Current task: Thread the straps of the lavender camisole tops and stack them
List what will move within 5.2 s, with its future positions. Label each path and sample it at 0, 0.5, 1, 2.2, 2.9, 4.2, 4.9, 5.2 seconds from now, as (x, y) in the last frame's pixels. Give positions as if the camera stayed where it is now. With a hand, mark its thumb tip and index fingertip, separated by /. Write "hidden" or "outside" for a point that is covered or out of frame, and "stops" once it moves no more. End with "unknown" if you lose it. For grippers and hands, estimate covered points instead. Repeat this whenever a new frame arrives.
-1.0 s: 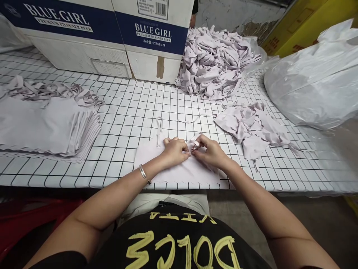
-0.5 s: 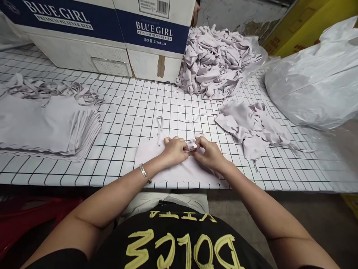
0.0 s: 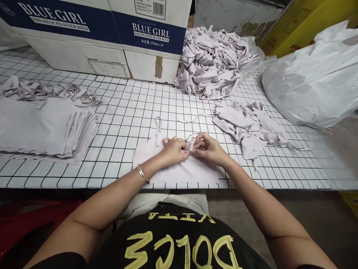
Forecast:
left hand: (190, 153)/(188, 154) (191, 152)/(187, 154) (192, 153)/(189, 154) (192, 153)/(192, 147) (155, 152)/(154, 152) (156, 149)/(154, 152) (148, 185)/(154, 163) (152, 188)/(162, 169)
right hand: (193, 152)/(198, 144) (191, 149)/(203, 144) (193, 150)/(197, 139) (203, 142)/(208, 137) (160, 143)/(156, 144) (156, 142)/(155, 145) (202, 172)/(200, 168) (212, 166)/(214, 169)

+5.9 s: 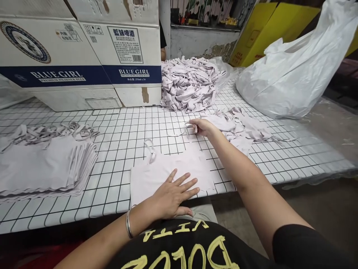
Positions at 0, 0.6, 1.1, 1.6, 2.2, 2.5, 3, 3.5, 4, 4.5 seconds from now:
left hand: (194, 216)/(202, 190) (195, 215)/(203, 190) (195, 218)/(202, 191) (186, 146)/(190, 134) (191, 116)/(193, 115) (180, 113)/(185, 114) (194, 130)/(189, 133) (206, 128)/(201, 141) (200, 127)/(194, 141) (197, 131)/(203, 138)
right hand: (189, 121)/(192, 122) (194, 121)/(193, 119) (190, 111)/(190, 105) (208, 118)/(198, 118) (183, 179)/(179, 163) (183, 178)/(179, 161) (195, 154)/(191, 150) (192, 137)/(193, 141) (200, 136)/(197, 138) (198, 159)/(195, 159)

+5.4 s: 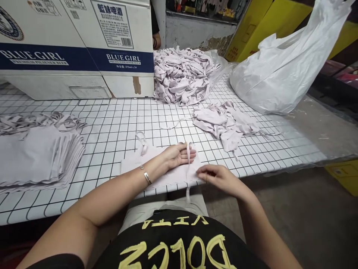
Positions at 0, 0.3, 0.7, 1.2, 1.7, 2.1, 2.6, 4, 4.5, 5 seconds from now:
left hand: (188, 143)/(192, 148) (191, 143)/(193, 144) (188, 137)/(189, 137) (181, 145)/(182, 148) (172, 154)/(171, 154) (173, 158)/(169, 155) (171, 156)/(170, 158) (170, 156)/(168, 159) (169, 157)/(168, 160) (171, 155)/(170, 157)
right hand: (200, 174)/(199, 176) (186, 156)/(188, 162) (205, 182)/(200, 188) (200, 162)/(195, 158) (192, 137)/(194, 135) (180, 140)/(180, 136) (172, 145)/(176, 142) (172, 151)/(178, 145) (167, 152)/(175, 146) (168, 152)/(176, 146)

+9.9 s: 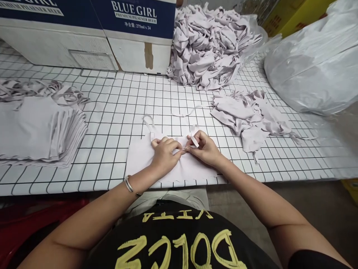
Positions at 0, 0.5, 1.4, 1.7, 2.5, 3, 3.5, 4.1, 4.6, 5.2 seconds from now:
right hand: (186, 149)/(197, 145) (186, 151)/(199, 147) (187, 153)/(198, 150) (188, 155)/(197, 154) (186, 151)/(200, 146) (185, 149)/(199, 144) (185, 151)/(200, 144) (186, 153)/(198, 151) (186, 150)/(198, 148) (185, 149)/(200, 146)

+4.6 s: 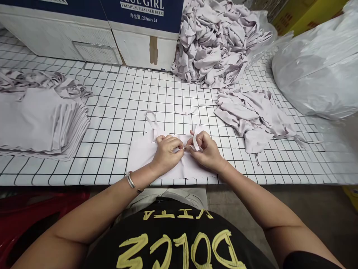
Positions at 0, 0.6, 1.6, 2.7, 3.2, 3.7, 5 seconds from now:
left hand: (181, 147)/(181, 152) (182, 147)/(181, 151) (186, 147)/(186, 147) (185, 148)/(184, 151) (184, 146)/(185, 151) (188, 159)/(189, 151) (125, 165)/(124, 158)
right hand: (188, 148)/(200, 147) (187, 148)/(202, 145) (187, 148)/(201, 143) (191, 146)/(196, 138) (191, 146)/(194, 137) (193, 134)/(196, 128) (207, 143)/(213, 141)

